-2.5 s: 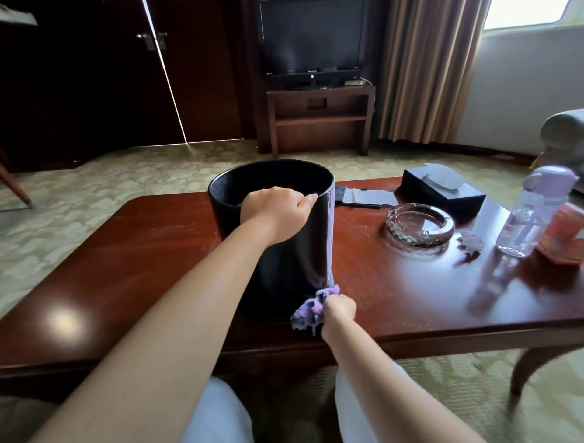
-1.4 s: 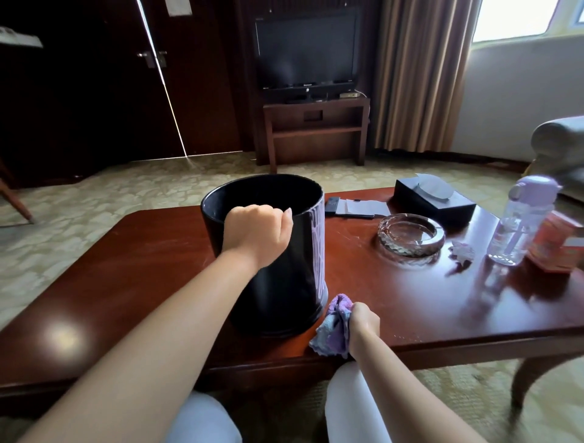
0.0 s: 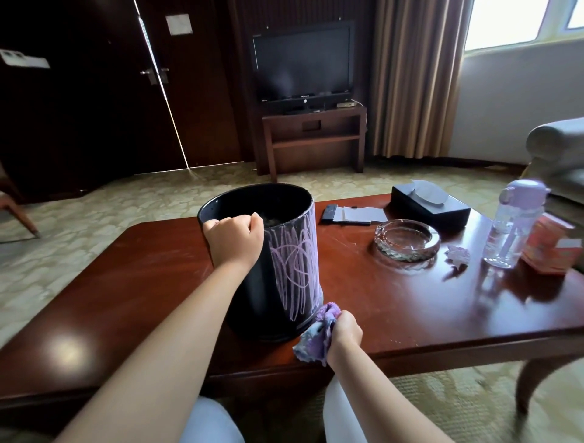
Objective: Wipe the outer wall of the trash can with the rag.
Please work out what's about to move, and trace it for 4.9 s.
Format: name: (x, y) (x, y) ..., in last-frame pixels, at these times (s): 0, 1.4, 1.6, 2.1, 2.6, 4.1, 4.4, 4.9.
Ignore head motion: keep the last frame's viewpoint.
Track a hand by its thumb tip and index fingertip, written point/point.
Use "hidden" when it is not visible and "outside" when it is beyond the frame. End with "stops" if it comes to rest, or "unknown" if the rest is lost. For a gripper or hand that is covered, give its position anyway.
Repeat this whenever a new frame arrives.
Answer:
purple and blue rag: (317, 335) (310, 360) (300, 366) (304, 368) (289, 379) (291, 371) (289, 372) (291, 356)
right hand: (330, 317)/(324, 318) (319, 319)/(316, 316) (306, 326)/(303, 330) (311, 324)/(310, 331) (294, 337)/(294, 345) (299, 325)/(299, 326) (295, 327)/(296, 326) (291, 325)/(292, 319)

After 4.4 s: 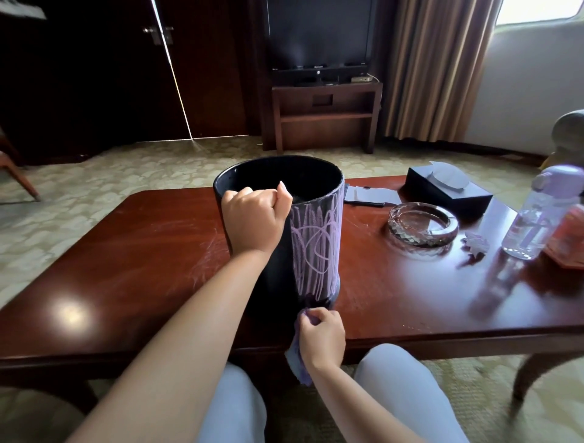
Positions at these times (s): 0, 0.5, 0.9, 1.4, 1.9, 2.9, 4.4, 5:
purple and blue rag: (297, 351) (301, 335) (296, 325) (301, 323) (293, 322) (283, 299) (286, 247) (280, 258)
left hand: (276, 181)/(272, 215) (275, 181)/(271, 217) (275, 181)/(270, 216) (275, 181)/(271, 217) (275, 181)/(270, 217) (271, 180)/(270, 215) (255, 170)/(274, 179) (258, 170)/(270, 167)
right hand: (306, 306)/(306, 305) (302, 304)/(303, 298) (299, 305)/(301, 297) (302, 310)/(313, 306) (301, 299)/(309, 298) (298, 265)/(299, 283) (298, 195)/(292, 189) (279, 204)/(278, 208)

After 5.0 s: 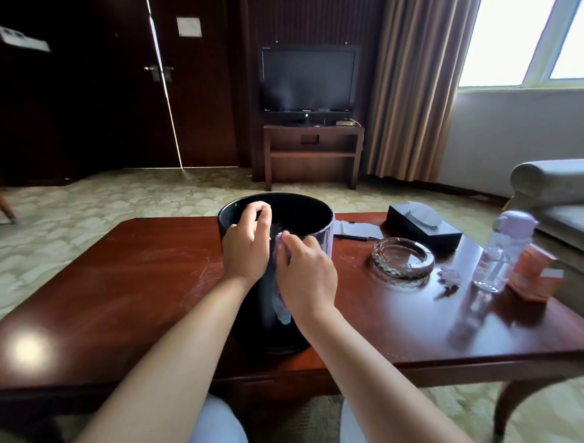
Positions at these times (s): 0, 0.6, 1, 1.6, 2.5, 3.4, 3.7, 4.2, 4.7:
purple and blue rag: (279, 287) (298, 286) (310, 278) (305, 278) (295, 281) (309, 286) (311, 291) (302, 281) (302, 287)
left hand: (264, 210)/(272, 206) (269, 211)/(273, 217) (271, 211)/(275, 224) (270, 209)/(274, 228) (266, 207)/(273, 231) (271, 209)/(270, 234) (271, 208)/(270, 234) (267, 208)/(269, 234) (282, 217)/(261, 244)
right hand: (280, 239)/(278, 242) (299, 228)/(299, 242) (311, 226)/(310, 241) (313, 228)/(308, 242) (297, 246)/(295, 237) (330, 252)/(328, 246) (331, 257)/(330, 256) (300, 235)/(295, 234) (320, 251)/(318, 252)

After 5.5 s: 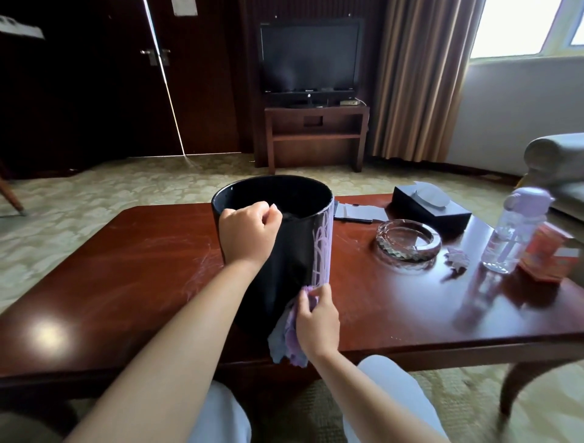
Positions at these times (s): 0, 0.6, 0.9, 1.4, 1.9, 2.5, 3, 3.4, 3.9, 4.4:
purple and blue rag: (289, 333) (293, 349) (294, 348) (299, 341) (288, 345) (292, 353) (301, 354) (268, 369) (264, 369) (311, 363)
right hand: (303, 288)/(306, 298) (313, 311)/(311, 317) (316, 314)/(315, 318) (322, 307)/(320, 304) (316, 312)/(309, 311) (319, 319)/(311, 313) (322, 317)/(313, 320) (285, 340)/(286, 334) (260, 389)/(263, 354) (300, 347)/(290, 343)

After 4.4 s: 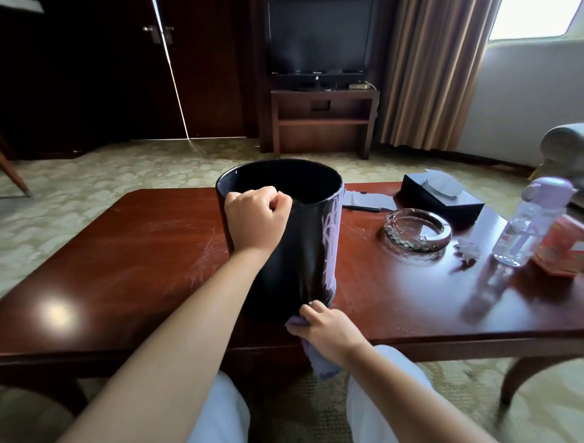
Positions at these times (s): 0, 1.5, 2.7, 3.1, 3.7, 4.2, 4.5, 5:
purple and blue rag: (316, 352) (322, 337) (308, 341) (314, 341) (314, 342) (311, 342) (304, 343) (304, 340)
right hand: (305, 335)/(294, 331) (336, 300)/(331, 300) (324, 303)/(321, 303) (326, 301)/(322, 305) (325, 300)/(321, 300) (326, 302)/(322, 300) (320, 304)/(317, 300) (318, 300)/(316, 302)

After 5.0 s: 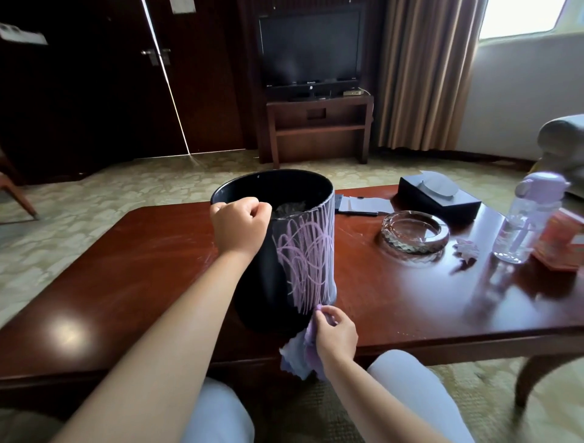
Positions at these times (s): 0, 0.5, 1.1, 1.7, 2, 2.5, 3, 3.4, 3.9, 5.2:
purple and blue rag: (303, 350) (301, 348) (283, 351) (283, 339) (279, 338) (278, 327) (277, 315) (274, 295) (277, 306) (281, 255)
left hand: (259, 203)/(250, 224) (258, 203)/(249, 223) (258, 203)/(249, 223) (258, 202)/(248, 223) (259, 203)/(247, 223) (259, 202)/(246, 223) (260, 201)/(244, 224) (263, 197)/(243, 222) (247, 181)/(260, 219) (240, 186)/(256, 204)
right hand: (316, 308)/(313, 310) (314, 310)/(314, 308) (300, 312)/(302, 313) (294, 304)/(298, 301) (293, 304)/(296, 304) (292, 292)/(294, 294) (291, 279)/(293, 282) (291, 255)/(294, 258) (289, 264)/(292, 267) (284, 204)/(282, 212)

